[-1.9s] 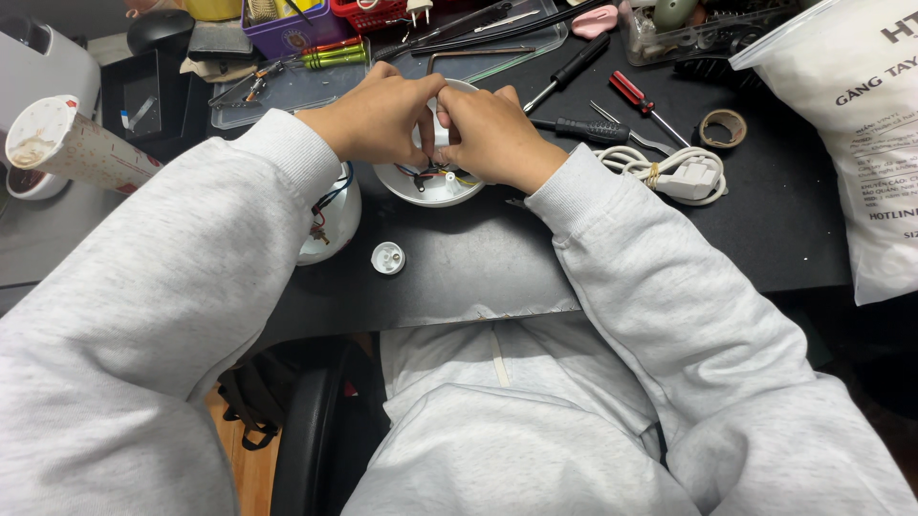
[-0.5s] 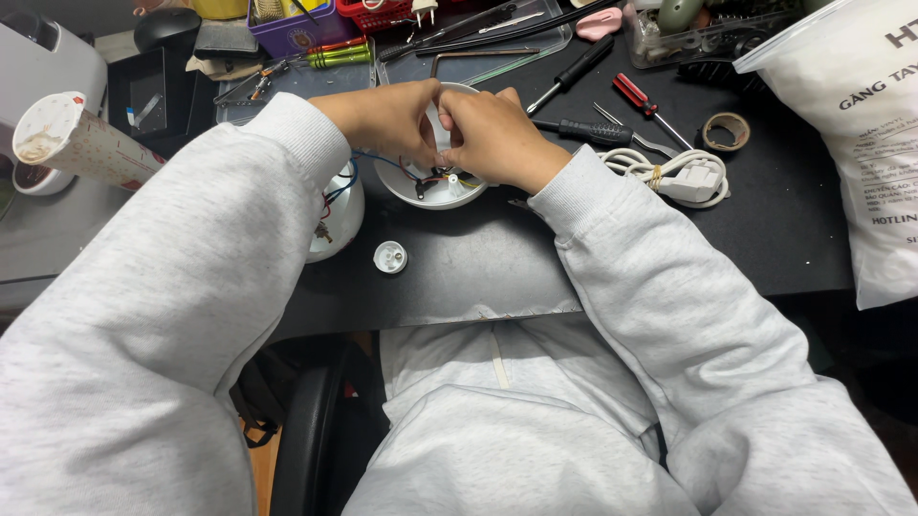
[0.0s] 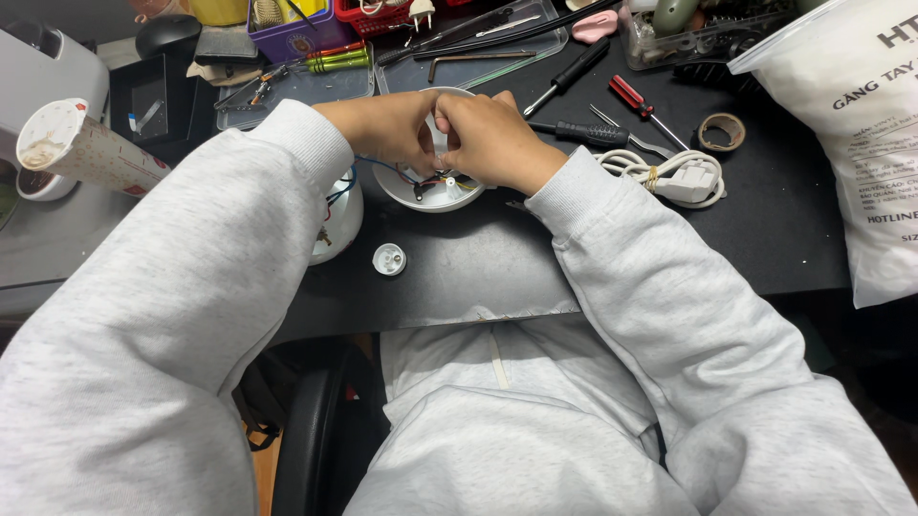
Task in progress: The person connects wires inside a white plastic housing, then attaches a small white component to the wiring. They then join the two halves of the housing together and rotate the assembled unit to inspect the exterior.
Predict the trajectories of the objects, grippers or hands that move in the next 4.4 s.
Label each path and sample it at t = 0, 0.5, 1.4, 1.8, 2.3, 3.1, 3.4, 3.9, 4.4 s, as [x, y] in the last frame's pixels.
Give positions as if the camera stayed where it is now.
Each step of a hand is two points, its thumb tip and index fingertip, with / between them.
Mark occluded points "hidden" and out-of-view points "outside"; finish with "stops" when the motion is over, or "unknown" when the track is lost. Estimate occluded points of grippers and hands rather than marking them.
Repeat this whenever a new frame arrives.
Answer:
left hand: [432, 177]/[444, 133] [433, 169]/[440, 137] [428, 177]/[435, 153] [429, 179]/[434, 146] [429, 176]/[435, 153] [424, 172]/[432, 146] [423, 173]/[438, 137] [420, 178]/[437, 145] [422, 178]/[434, 144]

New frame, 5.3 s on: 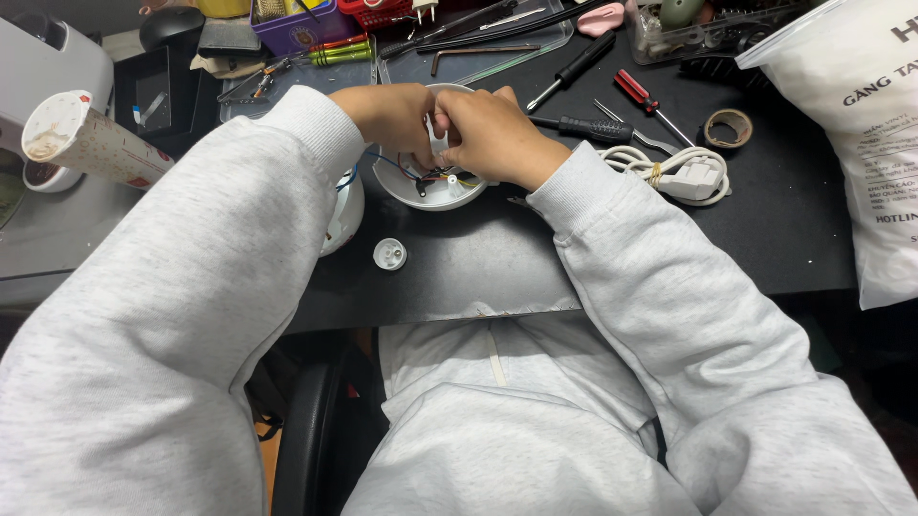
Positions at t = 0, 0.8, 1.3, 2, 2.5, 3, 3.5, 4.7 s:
white housing half with yellow wire: [435, 156] [435, 157] [434, 158] [435, 159] [435, 158] [433, 151] [424, 138] [398, 149]
left hand: [427, 169]/[431, 141] [428, 171]/[437, 154] [421, 173]/[424, 144] [425, 178]/[432, 148] [421, 176]/[428, 144] [416, 131]/[422, 98] [273, 162]/[256, 167] [290, 269]/[294, 259]
right hand: [444, 156]/[448, 135] [438, 163]/[450, 133] [442, 158]/[448, 134] [436, 163]/[449, 134] [440, 159]/[447, 135] [439, 163]/[444, 134] [433, 137]/[443, 119] [486, 63]/[481, 54]

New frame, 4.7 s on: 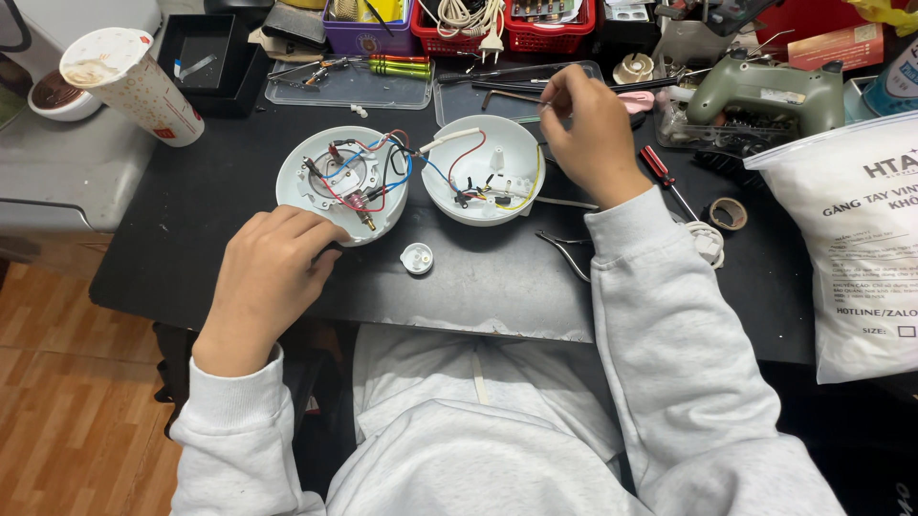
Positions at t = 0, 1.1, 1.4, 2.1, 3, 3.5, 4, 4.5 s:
left hand: [326, 254]/[337, 244] [406, 274]/[413, 263] [429, 279]/[426, 275] [498, 310]/[489, 312] [503, 303]/[491, 307] stops
right hand: [551, 112]/[550, 104] [467, 177]/[463, 162] [421, 267]/[424, 260] [555, 66]/[570, 74] [686, 90]/[698, 96] [679, 100]/[694, 101] [685, 95]/[697, 97] [670, 96]/[682, 99]

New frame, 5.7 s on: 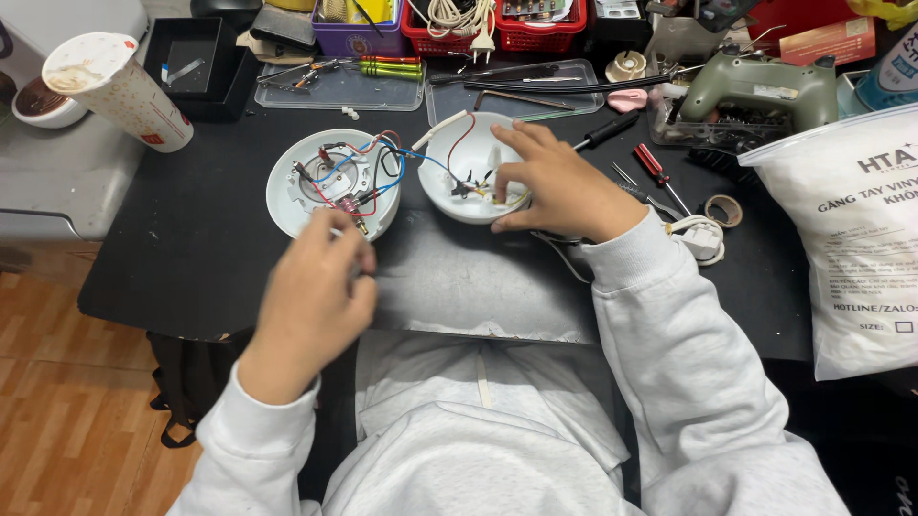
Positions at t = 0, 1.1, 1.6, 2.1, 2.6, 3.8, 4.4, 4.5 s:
white housing half with yellow wire: [476, 168] [434, 139] [370, 222] [354, 247] stops
white housing half with metal heating plate: [334, 182] [277, 215] [228, 239] [207, 261] stops
bundled white power cord with plug: [693, 235] [626, 196] [563, 208] [551, 213] stops
left hand: [354, 280]/[363, 270] [262, 272]/[245, 268] [217, 295]/[201, 287] [195, 327]/[183, 317] [202, 323]/[186, 312] [212, 323]/[203, 318] stops
right hand: [499, 231]/[508, 203] [475, 174]/[487, 162] [417, 260]/[423, 249] [413, 278]/[406, 272] stops

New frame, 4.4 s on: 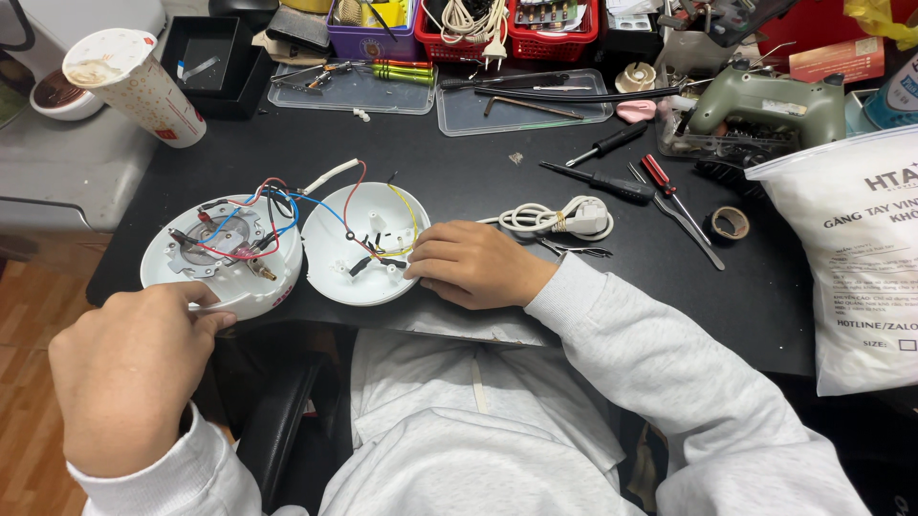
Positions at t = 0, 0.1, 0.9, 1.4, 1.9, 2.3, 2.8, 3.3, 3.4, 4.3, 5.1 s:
white housing half with yellow wire: [364, 244] [364, 243] [367, 243] [369, 242] [373, 239] [389, 213] [449, 155] [466, 144] stops
white housing half with metal heating plate: [221, 257] [221, 256] [223, 257] [225, 255] [231, 255] [254, 250] [341, 223] [365, 201] stops
small white round knob: hidden hidden hidden hidden hidden hidden hidden [297, 268] [321, 266] [396, 273] [381, 272]
bundled white power cord with plug: [558, 219] [558, 219] [558, 219] [558, 219] [558, 219] [577, 211] [622, 208] [632, 213] stops
left hand: [220, 320]/[210, 312] [221, 320]/[209, 312] [226, 320]/[215, 309] [237, 320]/[215, 314] [243, 320]/[223, 315] [261, 323]/[244, 317] [306, 292]/[315, 282] [333, 271]/[328, 214] [338, 293]/[336, 232] [406, 290]/[390, 256] [382, 284]/[371, 277]
right hand: [420, 277]/[410, 273] [420, 276]/[410, 275] [420, 277]/[410, 274] [420, 276]/[412, 274] [424, 272]/[418, 271] [445, 246]/[429, 241] [494, 199]/[475, 191] [470, 211]/[465, 223] [455, 229]/[452, 236] [415, 271]/[408, 273] [422, 254]/[412, 261]

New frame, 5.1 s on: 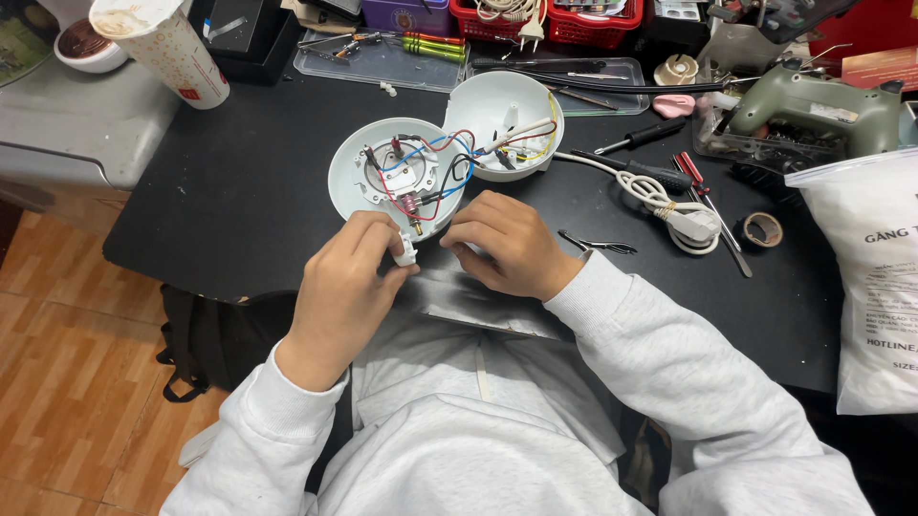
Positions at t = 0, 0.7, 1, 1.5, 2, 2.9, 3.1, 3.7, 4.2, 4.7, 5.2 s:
small white round knob: [404, 251] [404, 245] [405, 246] [412, 250] [426, 247] [424, 264] [423, 265] [421, 238] [420, 239] [418, 236] [421, 229]
left hand: [404, 263]/[395, 255] [404, 262]/[391, 257] [407, 264]/[396, 255] [405, 261]/[411, 252] [427, 266]/[423, 229] [429, 277]/[411, 247] [427, 275]/[411, 252] [415, 249]/[398, 239] [415, 251]/[398, 238] [416, 256]/[406, 232] [415, 248]/[403, 228]
right hand: [448, 236]/[438, 242] [448, 238]/[440, 244] [448, 238]/[437, 244] [448, 239]/[437, 242] [448, 241]/[437, 240] [431, 274]/[432, 264] [432, 271]/[428, 258] [432, 244]/[420, 223] [430, 241]/[420, 225] [429, 239]/[421, 220] [431, 234]/[431, 210]

